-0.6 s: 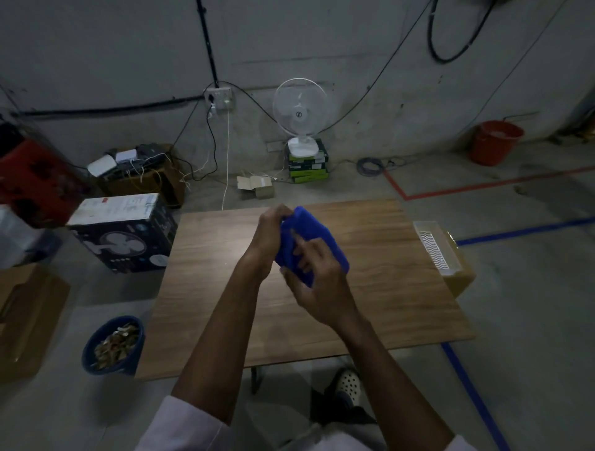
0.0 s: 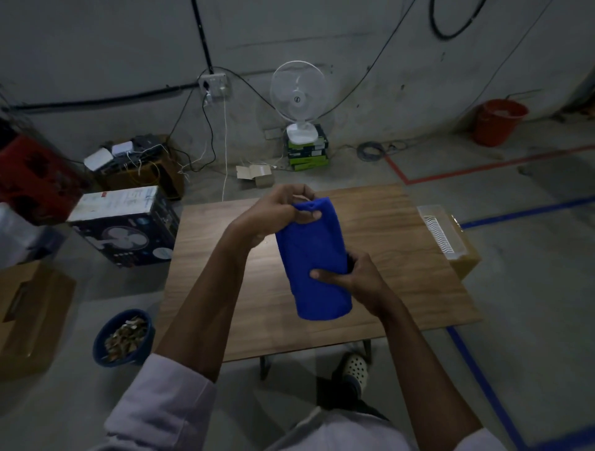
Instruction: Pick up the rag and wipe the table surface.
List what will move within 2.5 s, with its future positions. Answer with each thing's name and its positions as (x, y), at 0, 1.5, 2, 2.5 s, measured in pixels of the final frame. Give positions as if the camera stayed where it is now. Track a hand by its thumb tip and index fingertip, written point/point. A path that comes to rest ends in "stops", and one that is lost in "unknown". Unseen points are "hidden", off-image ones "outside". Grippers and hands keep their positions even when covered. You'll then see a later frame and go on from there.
folded blue rag: (314, 259) (469, 204) (448, 223) (445, 229)
left hand: (314, 216)/(316, 205) (463, 185)/(458, 190) (439, 208)/(426, 204) (447, 237)/(440, 223)
right hand: (311, 275)/(316, 249) (481, 221)/(484, 221) (454, 237)/(457, 238) (447, 246)/(450, 244)

